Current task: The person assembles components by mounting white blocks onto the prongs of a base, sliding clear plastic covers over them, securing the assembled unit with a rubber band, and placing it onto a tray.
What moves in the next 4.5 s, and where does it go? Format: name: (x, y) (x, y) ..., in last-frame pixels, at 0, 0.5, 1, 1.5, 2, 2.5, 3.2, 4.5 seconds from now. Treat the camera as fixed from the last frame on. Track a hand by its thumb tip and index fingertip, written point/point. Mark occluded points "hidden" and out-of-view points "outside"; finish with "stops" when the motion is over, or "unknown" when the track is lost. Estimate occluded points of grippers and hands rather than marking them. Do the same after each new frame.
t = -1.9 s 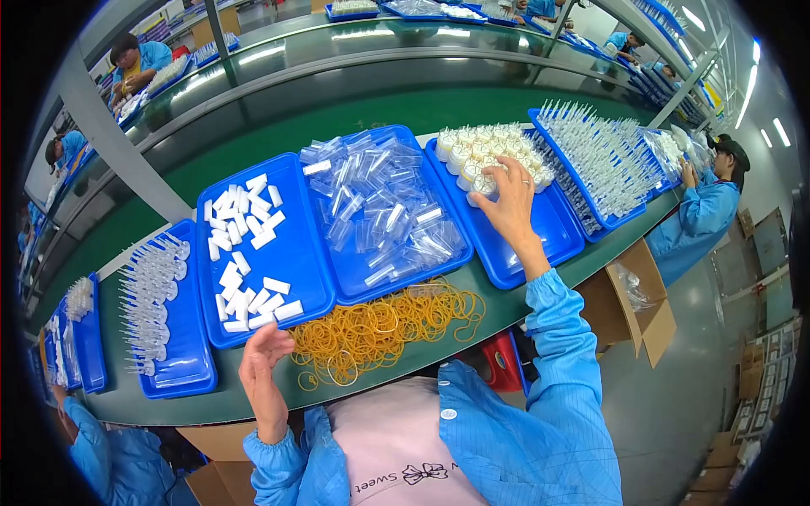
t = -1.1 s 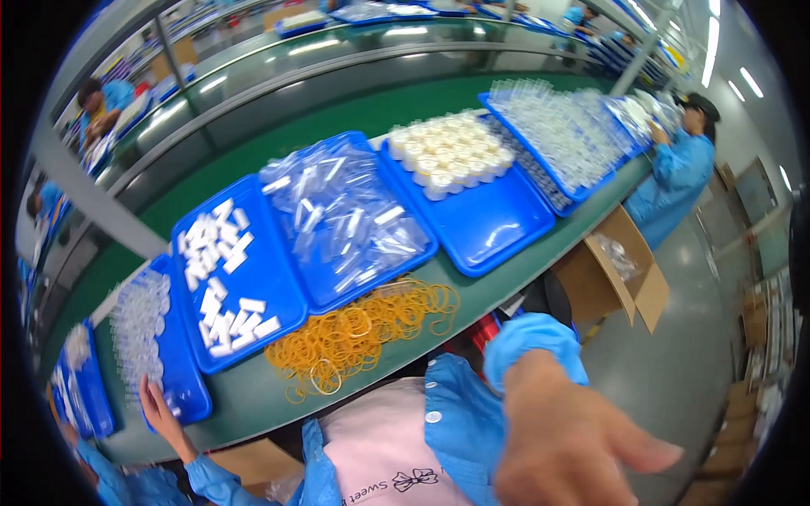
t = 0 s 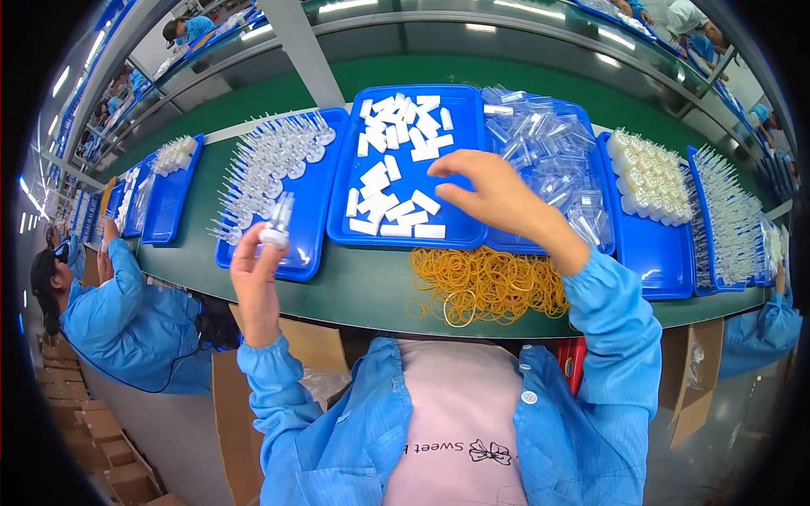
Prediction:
white pronged plastic base: (275, 230) (360, 265) (397, 279) (404, 290) (389, 282) (362, 275) (389, 276) (399, 285)
small white block: (425, 201) (437, 187) (449, 223) (448, 249) (405, 260) (379, 261) (406, 267) (419, 279)
small white block: (430, 231) (430, 231) (430, 231) (430, 231) (430, 231) (421, 234) (430, 221) (410, 268)
left hand: (272, 242)/(264, 224) (360, 276)/(356, 266) (388, 284)/(391, 272) (399, 298)/(404, 278) (392, 292)/(388, 265) (358, 284)/(355, 268) (381, 284)/(385, 268) (400, 292)/(391, 270)
right hand: (443, 195)/(435, 175) (440, 179)/(434, 186) (452, 202)/(449, 214) (463, 234)/(449, 232) (449, 232)/(440, 215) (428, 236)/(434, 230) (432, 199)/(430, 220) (411, 251)/(412, 258)

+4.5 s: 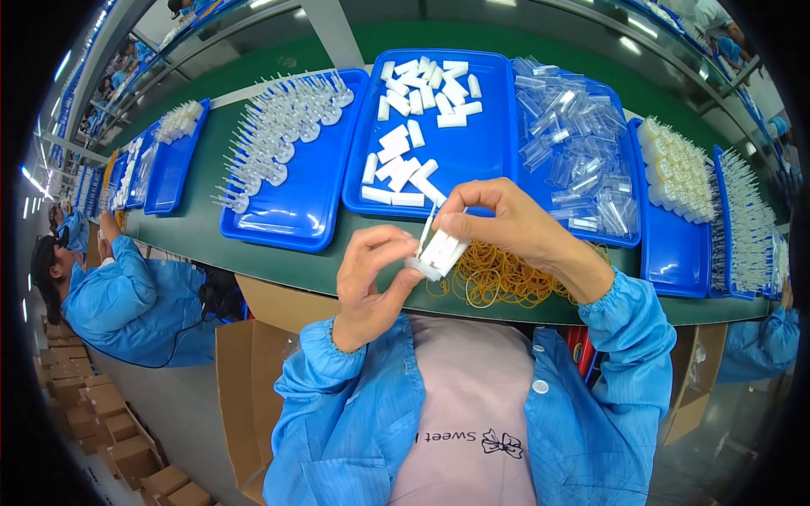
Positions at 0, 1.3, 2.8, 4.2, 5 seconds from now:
white pronged plastic base: (427, 263) (372, 229) (418, 262) (395, 245) (413, 266)
small white block: (447, 257) (387, 216) (432, 253) (412, 234) (433, 257)
small white block: (439, 245) (376, 209) (423, 248) (404, 226) (426, 251)
small white block: (428, 190) (428, 189) (442, 218) (407, 217) (420, 245)
small white block: (424, 172) (424, 172) (424, 172) (426, 184) (427, 228)
left hand: (425, 270)/(418, 246) (360, 233)/(355, 216) (405, 264)/(411, 256) (384, 246)/(388, 231) (406, 278)/(417, 267)
right hand: (441, 226)/(440, 233) (439, 189)/(441, 181) (446, 200)/(443, 206) (436, 192)/(435, 181) (432, 221)/(420, 208)

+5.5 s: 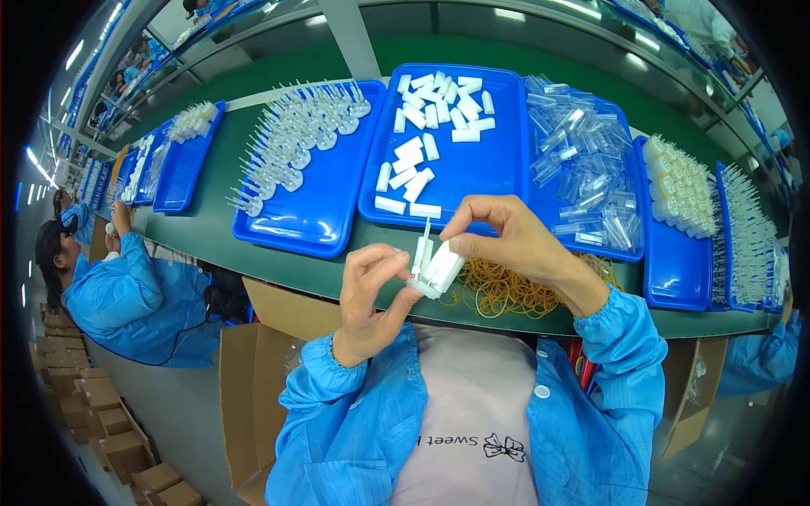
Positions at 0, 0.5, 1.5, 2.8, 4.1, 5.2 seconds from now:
white pronged plastic base: (425, 282) (413, 272) (418, 272) (423, 298) (413, 265) (432, 273)
small white block: (448, 273) (431, 261) (433, 259) (443, 287) (433, 253) (458, 272)
small white block: (442, 268) (422, 254) (425, 250) (418, 268) (411, 241) (451, 250)
small white block: (435, 263) (415, 250) (416, 245) (429, 278) (423, 245) (451, 261)
small white block: (442, 257) (421, 197) (439, 200) (438, 278) (434, 242) (460, 262)
clear plastic cover: hidden hidden hidden hidden (553, 165) (480, 254)
left hand: (420, 288)/(407, 258) (400, 274)/(396, 261) (403, 271)/(403, 259) (414, 308)/(416, 304) (420, 270)/(403, 224) (443, 278)/(440, 252)
right hand: (449, 249)/(445, 243) (426, 214)/(421, 207) (458, 198)/(452, 188) (443, 275)/(446, 264) (527, 177)/(533, 153) (477, 237)/(494, 247)

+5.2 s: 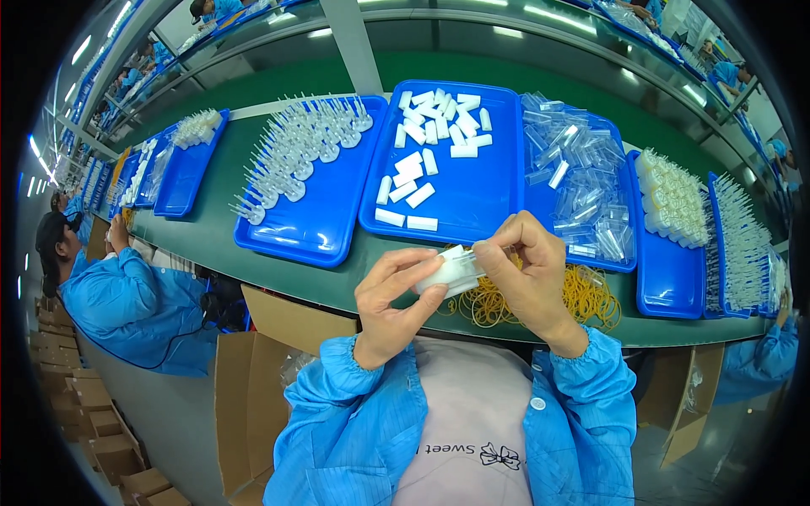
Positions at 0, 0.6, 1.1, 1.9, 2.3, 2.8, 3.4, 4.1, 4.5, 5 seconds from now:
white pronged plastic base: (430, 281) (434, 281) (420, 271) (447, 269) (454, 257) (450, 248) (464, 265) (477, 273) (473, 275) (467, 274)
small white block: (456, 280) (459, 280) (445, 267) (470, 269) (473, 261) (473, 247) (490, 266) (501, 277) (491, 277) (488, 279)
small white block: (449, 258) (453, 259) (436, 250) (463, 252) (467, 242) (461, 230) (479, 247) (498, 256) stops
small white block: (449, 269) (451, 270) (436, 259) (465, 259) (470, 250) (467, 238) (484, 255) (496, 266) (500, 269) (490, 270)
small white block: (458, 269) (460, 270) (444, 260) (469, 263) (474, 255) (471, 242) (488, 260) (505, 268) (500, 274) (494, 274)
clear plastic cover: (477, 262) (480, 259) (468, 248) (473, 267) (477, 258) (474, 247) (491, 266) (502, 261) stops
clear plastic cover: hidden hidden hidden hidden hidden (545, 169) (554, 195) (533, 252) (534, 272) (526, 269)
left hand: (441, 286)/(438, 260) (445, 282)/(445, 258) (431, 271)/(425, 246) (453, 287)/(439, 252) (459, 276)/(446, 244) (449, 260)/(444, 234) (465, 287)/(456, 234) (492, 290)/(488, 250) (480, 290)/(486, 258) (481, 288)/(491, 261)
right hand: (474, 245)/(491, 255) (476, 236)/(487, 249) (478, 244)/(476, 231) (490, 266)/(495, 257) (493, 255)/(496, 247) (542, 179)/(532, 173) (556, 203)/(553, 161) (545, 262)/(544, 232) (538, 288)/(550, 256) unknown

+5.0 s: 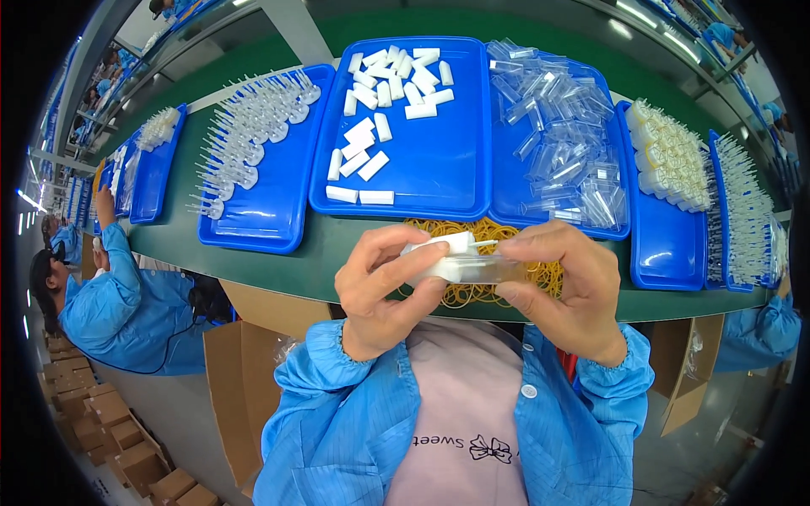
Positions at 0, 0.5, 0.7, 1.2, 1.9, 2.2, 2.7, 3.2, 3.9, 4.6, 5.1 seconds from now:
white pronged plastic base: (416, 261) (417, 251) (427, 251) (437, 246) (452, 261) (448, 251) (436, 253) (445, 261) (428, 262) (416, 270) (421, 292)
small white block: (442, 266) (440, 254) (459, 253) (471, 252) (483, 270) (478, 254) (465, 240) (480, 253) (453, 265) (449, 277) (449, 302)
small white block: (449, 244) (446, 232) (451, 224) (460, 221) (476, 241) (464, 229) (444, 225) (464, 232) (455, 238) (447, 255) (450, 279)
small white block: (444, 254) (442, 243) (455, 238) (466, 233) (480, 252) (470, 239) (453, 232) (471, 241) (462, 250) (454, 264) (455, 289)
small white block: (449, 259) (449, 249) (461, 244) (471, 243) (483, 260) (476, 247) (461, 235) (480, 241) (468, 255) (461, 270) (459, 297)
clear plastic cover: (452, 245) (448, 233) (454, 226) (464, 224) (479, 244) (467, 230) (445, 227) (465, 234) (459, 241) (455, 255) (459, 279)
clear plastic cover: (485, 255) (478, 250) (505, 235) (499, 245) (490, 268) (484, 253) (467, 240) (480, 253) (466, 255) (458, 269) (461, 295)
clear plastic cover: hidden hidden hidden hidden hidden hidden (515, 131) (539, 209) (504, 265) (506, 284) (494, 320)
left hand: (437, 275)/(442, 246) (443, 266)/(439, 230) (429, 259)/(414, 203) (440, 266)/(427, 229) (456, 288)/(442, 234) (446, 264)/(443, 206) (445, 268)/(427, 200) (455, 286)/(443, 227) (466, 284)/(437, 240) (449, 288)/(446, 277) (458, 308)/(442, 302)

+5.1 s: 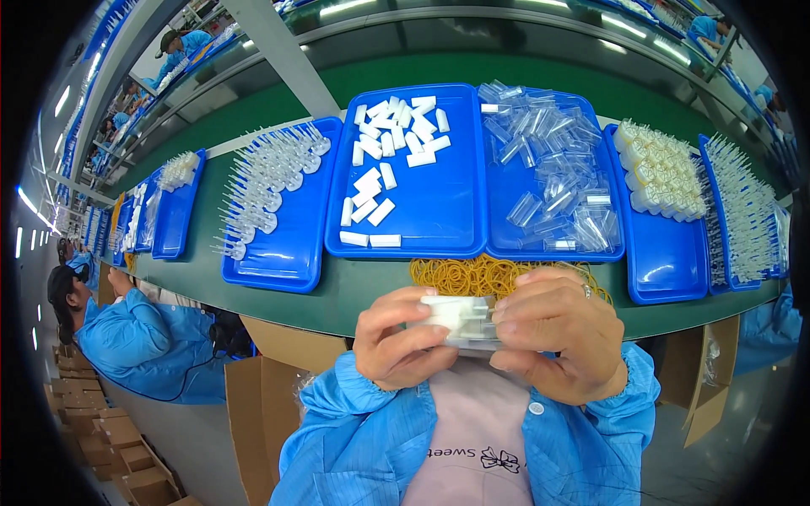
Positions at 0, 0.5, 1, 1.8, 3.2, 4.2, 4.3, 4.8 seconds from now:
white pronged plastic base: (424, 321) (417, 335) (418, 333) (437, 304) (436, 295) (442, 296) (443, 306) (445, 294)
small white block: (449, 329) (444, 344) (449, 344) (463, 315) (463, 302) (471, 304) (472, 311) (478, 298)
small white block: (449, 309) (444, 321) (451, 316) (461, 292) (457, 281) (468, 284) (466, 287) (476, 278)
small white block: (454, 318) (451, 331) (453, 329) (464, 302) (462, 289) (472, 292) (470, 296) (482, 288)
small white block: (458, 324) (454, 339) (456, 337) (471, 310) (472, 308) (477, 300) (476, 304) (484, 294)
clear plastic cover: (457, 309) (454, 321) (458, 316) (467, 292) (463, 279) (472, 283) (470, 285) (479, 278)
clear plastic cover: (459, 323) (456, 336) (457, 335) (468, 307) (466, 294) (475, 295) (474, 298) (479, 292)
clear plastic cover: (481, 339) (474, 376) (490, 362) (497, 324) (501, 309) (512, 305) (514, 304) (523, 290)
left hand: (459, 335)/(441, 328) (459, 352)/(439, 352) (469, 354)/(451, 352) (461, 331)/(468, 270) (463, 316)/(460, 261) (474, 324)/(464, 261) (477, 324)/(453, 252) (484, 314)/(476, 286)
right hand: (489, 366)/(500, 338) (496, 392)/(490, 405) (508, 376)/(507, 378) (514, 341)/(526, 332) (522, 323)/(529, 316) (523, 321)/(536, 309) (524, 310)/(539, 295) (529, 295)/(540, 271)

